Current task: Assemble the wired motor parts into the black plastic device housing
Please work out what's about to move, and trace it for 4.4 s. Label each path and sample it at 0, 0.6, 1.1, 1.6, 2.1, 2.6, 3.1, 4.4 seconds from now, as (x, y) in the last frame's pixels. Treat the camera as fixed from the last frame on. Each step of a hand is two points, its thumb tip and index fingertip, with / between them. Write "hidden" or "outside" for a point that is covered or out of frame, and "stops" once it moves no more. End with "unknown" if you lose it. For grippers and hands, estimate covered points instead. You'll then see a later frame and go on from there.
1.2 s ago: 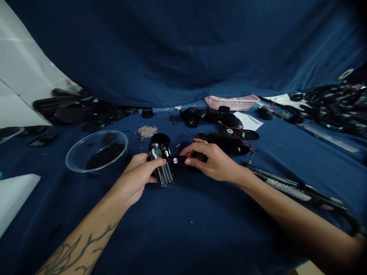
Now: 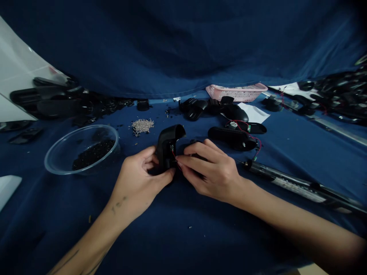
curved black plastic housing: (167, 149) (170, 155) (171, 159) (164, 145) (177, 153) (177, 149) (179, 152) (163, 156)
black oval motor part with red wires: (196, 153) (190, 150) (189, 152) (182, 171) (196, 180) (193, 182) (193, 183) (214, 207)
left hand: (178, 171)/(174, 157) (177, 174)/(171, 173) (171, 175)/(170, 162) (165, 163)/(164, 144) (178, 167)/(173, 150) (180, 164)/(177, 152) (180, 168)/(176, 150) (165, 167)/(164, 138)
right hand: (183, 161)/(179, 161) (181, 167)/(183, 173) (176, 174)/(183, 183) (175, 166)/(174, 163) (183, 167)/(183, 137) (184, 163)/(184, 151) (182, 163)/(182, 158) (205, 201)/(206, 194)

